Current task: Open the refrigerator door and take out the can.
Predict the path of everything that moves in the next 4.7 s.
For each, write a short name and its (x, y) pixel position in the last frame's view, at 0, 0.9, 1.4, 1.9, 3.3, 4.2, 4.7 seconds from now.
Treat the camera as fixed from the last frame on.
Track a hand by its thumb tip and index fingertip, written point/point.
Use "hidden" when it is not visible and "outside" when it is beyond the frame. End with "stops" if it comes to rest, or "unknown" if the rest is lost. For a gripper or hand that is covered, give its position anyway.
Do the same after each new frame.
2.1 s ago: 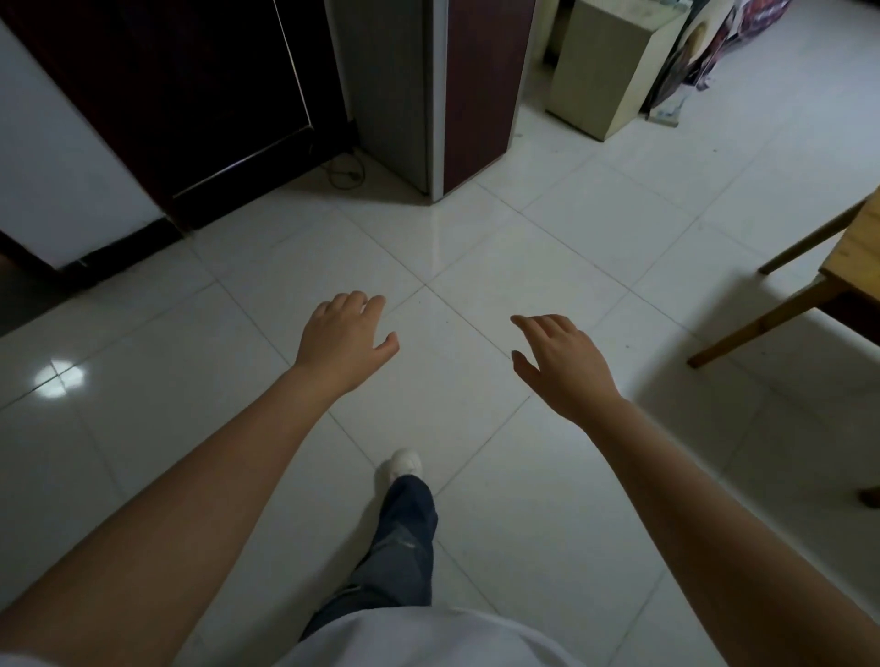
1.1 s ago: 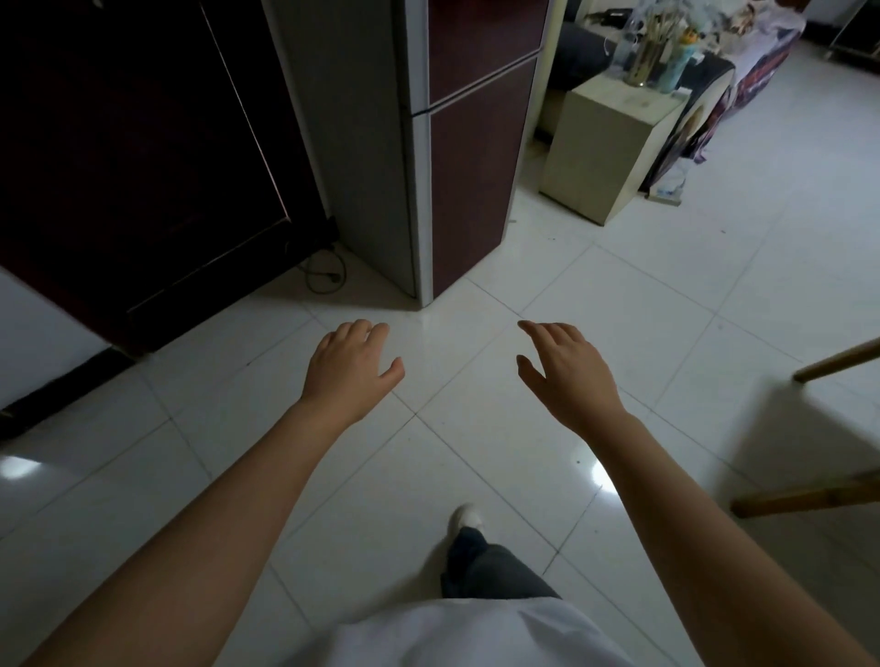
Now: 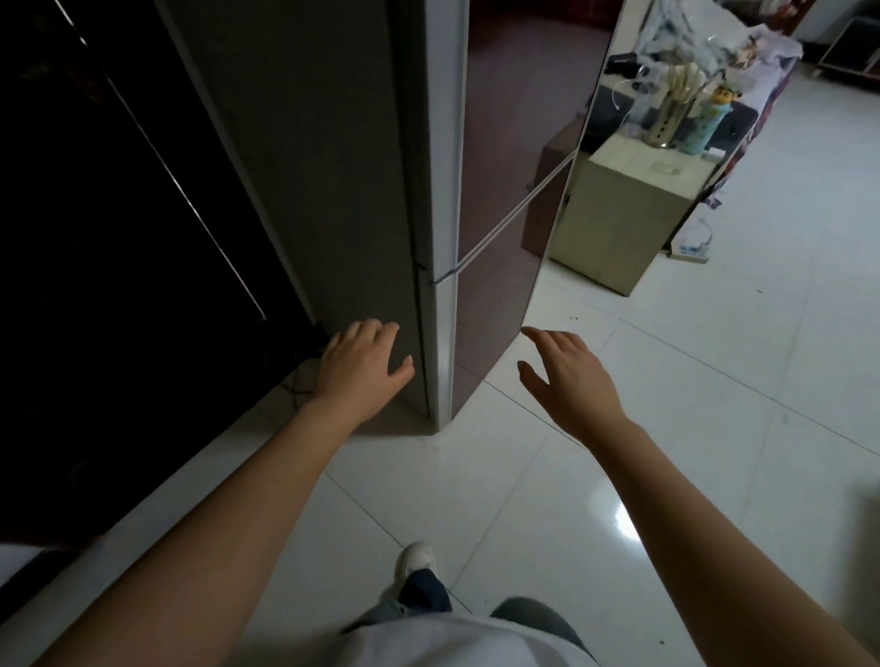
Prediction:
maroon upper refrigerator door: (523, 110) (523, 110) (523, 110) outside outside outside outside
left hand: (408, 354)/(392, 321) (406, 169)/(386, 128) (393, 46)/outside (401, 73)/outside (425, 90)/outside (648, 167)/(677, 71) (786, 166)/(835, 67)
right hand: (517, 360)/(524, 323) (503, 159)/(512, 106) outside outside outside (858, 6)/outside outside

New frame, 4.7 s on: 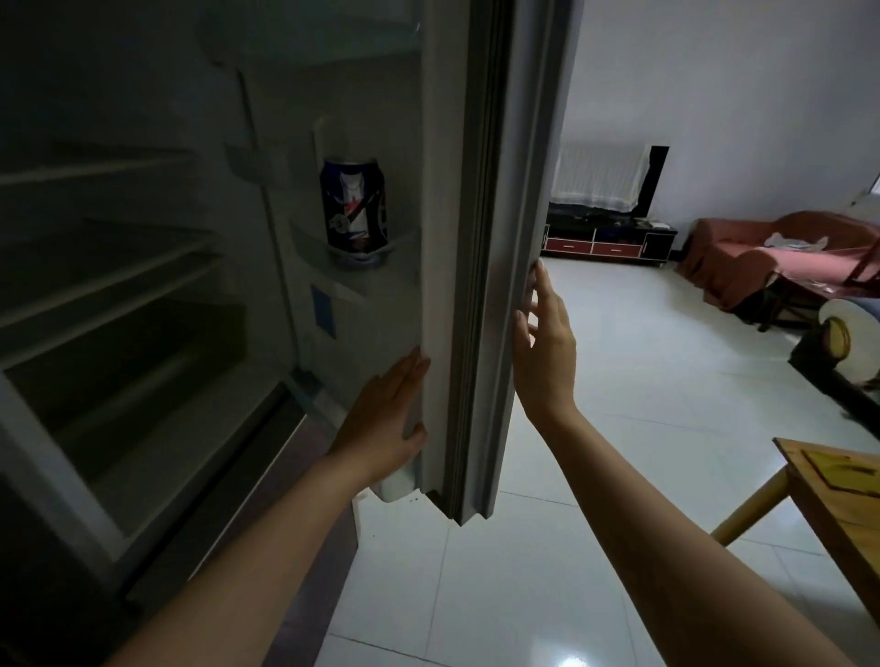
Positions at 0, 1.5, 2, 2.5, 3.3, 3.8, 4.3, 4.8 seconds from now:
maroon upper refrigerator door: (419, 234) (453, 186) (452, 185) (444, 171) (439, 171) (441, 174) (450, 188) (440, 209)
blue Pepsi can: (353, 210) (353, 210) (353, 210) (453, 197) (469, 161) (462, 201) (448, 289) (407, 332)
left hand: (430, 422)/(426, 348) (509, 337)/(511, 285) (459, 239)/(424, 213) (474, 204)/(428, 163) (502, 169)/(461, 145) (488, 215)/(450, 165) (477, 303)/(427, 253) (439, 344)/(376, 296)
right hand: (512, 315)/(540, 262) (571, 258)/(590, 212) (556, 249)/(580, 198) (550, 252)/(578, 201) (549, 257)/(579, 202) (541, 261)/(576, 205) (534, 276)/(565, 219) (530, 287)/(563, 240)

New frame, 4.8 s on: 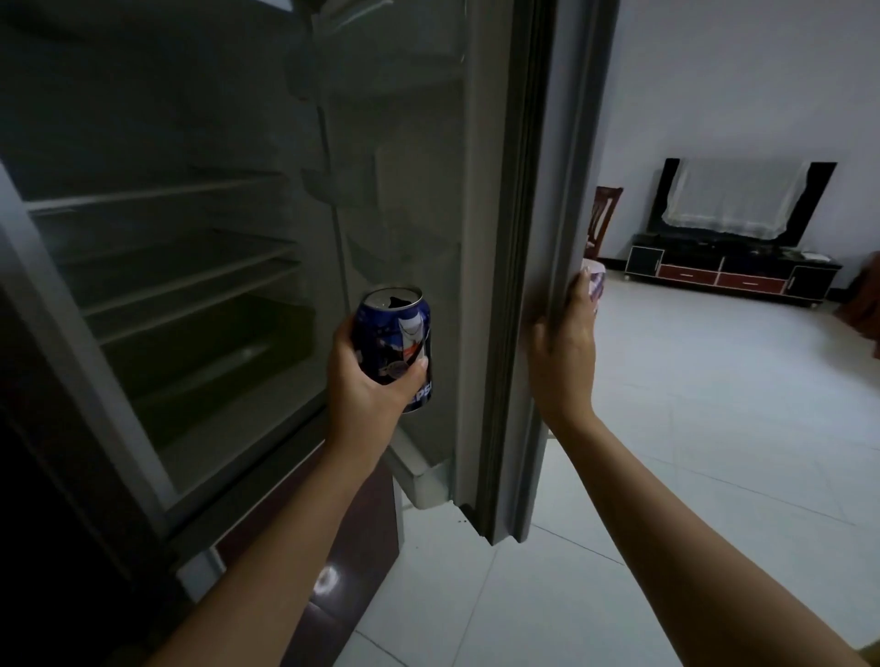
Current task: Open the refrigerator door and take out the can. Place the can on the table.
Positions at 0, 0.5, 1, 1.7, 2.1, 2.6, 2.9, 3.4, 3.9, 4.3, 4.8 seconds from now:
maroon upper refrigerator door: (454, 227) (379, 258) (199, 277) (86, 264) (99, 261) (118, 263) (132, 278) (132, 278) (132, 278) (132, 278) hidden
blue Pepsi can: (393, 347) (273, 379) (61, 423) outside outside outside outside (117, 443) (321, 593) outside hidden
left hand: (424, 363)/(368, 308) (307, 394)/(240, 339) (89, 444)/(14, 385) outside outside outside outside (122, 472)/(91, 402) outside/(318, 531) outside unknown
right hand: (541, 315)/(584, 266) (430, 346)/(463, 294) (234, 378)/(256, 306) (55, 369)/(50, 295) (35, 364)/(27, 287) (43, 361)/(38, 288) (82, 368)/(71, 304) (191, 488)/(173, 483) outside/(316, 662) outside unknown

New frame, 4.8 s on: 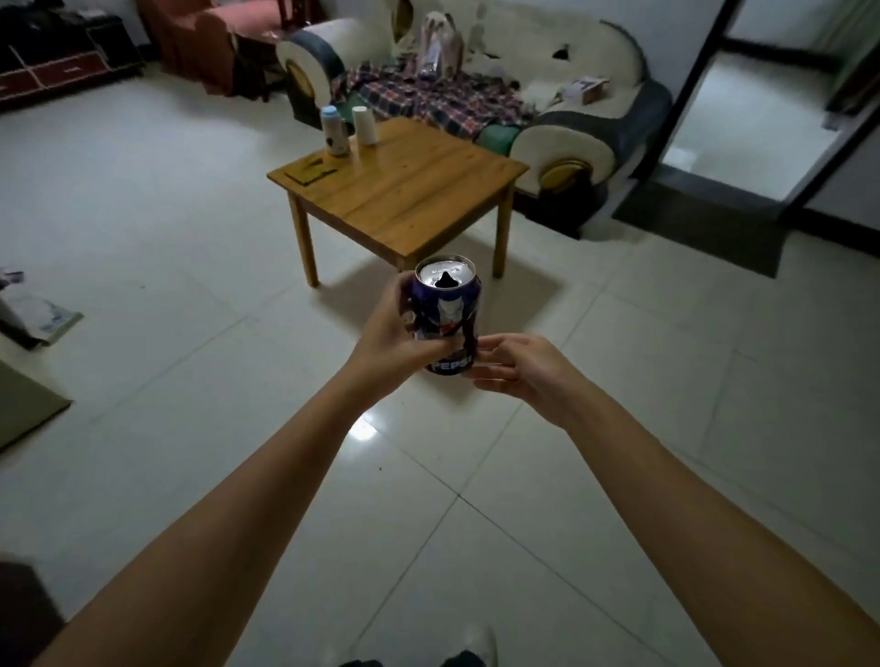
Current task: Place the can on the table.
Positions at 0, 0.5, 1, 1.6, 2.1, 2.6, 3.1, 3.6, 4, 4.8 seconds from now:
blue Pepsi can: (445, 315) (588, 312) (591, 217) (615, 145) (604, 104) (531, 82) (476, 78) (456, 84) (443, 115) (424, 151)
left hand: (460, 343)/(436, 277) (599, 335)/(589, 276) (598, 230)/(591, 189) (621, 149)/(612, 121) (618, 105)/(601, 84) (543, 85)/(526, 63) (490, 78)/(466, 63) (472, 83)/(448, 72) (459, 112)/(436, 106) (433, 150)/(419, 143)
right hand: (494, 353)/(467, 350) (626, 354)/(596, 345) (617, 259)/(598, 248) (633, 172)/(621, 166) (620, 124)/(609, 123) (548, 91)/(538, 96) (494, 81)/(484, 88) (472, 89)/(463, 95) (458, 120)/(449, 121) (437, 159)/(428, 160)

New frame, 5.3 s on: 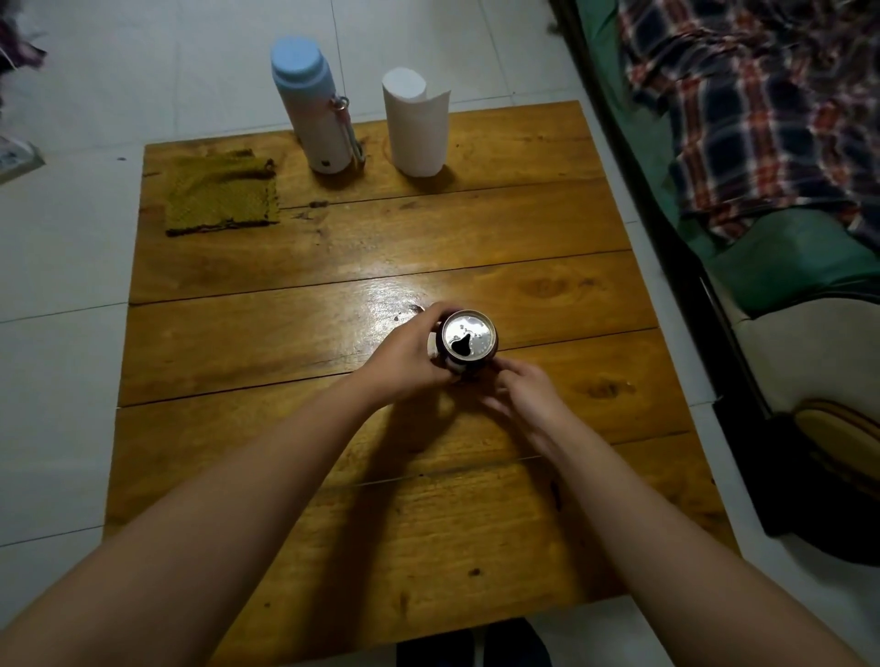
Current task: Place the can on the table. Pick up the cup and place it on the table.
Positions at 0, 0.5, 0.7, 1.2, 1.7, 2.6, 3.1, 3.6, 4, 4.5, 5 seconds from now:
left hand: (459, 375)/(465, 314) (433, 357)/(415, 293) (405, 372)/(382, 292) outside unknown
right hand: (495, 384)/(476, 360) (527, 371)/(516, 337) (567, 380)/(541, 330) outside/(474, 591) unknown

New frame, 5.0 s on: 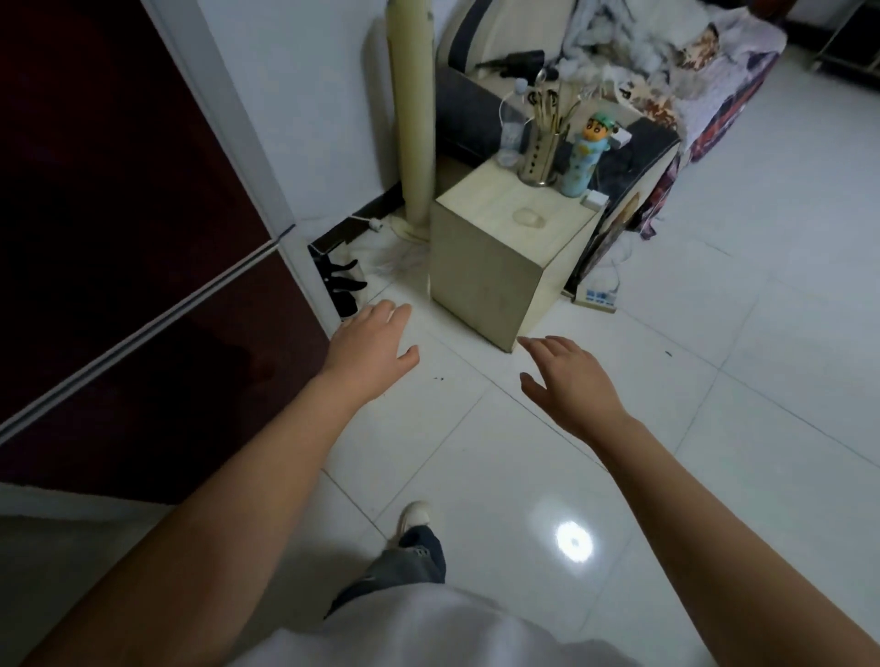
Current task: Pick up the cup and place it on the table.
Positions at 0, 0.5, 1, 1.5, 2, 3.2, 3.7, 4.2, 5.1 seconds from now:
clear plastic cup: (529, 217) (529, 217) (529, 217) (529, 217) (529, 217) (557, 188) (594, 139) (649, 193) (761, 564)
left hand: (416, 341)/(407, 300) (465, 220)/(464, 193) (520, 150)/(517, 131) (527, 150)/(521, 138) (517, 207)/(516, 195) (523, 208)/(525, 197) (555, 161)/(570, 153) (602, 201)/(629, 201) (707, 490)/(739, 533)
right hand: (521, 371)/(521, 333) (556, 250)/(562, 224) (588, 178)/(593, 161) (579, 177)/(590, 163) (547, 215)/(565, 201) (544, 186)/(571, 168) (573, 134)/(613, 109) (627, 181)/(682, 167) (738, 498)/(840, 598)

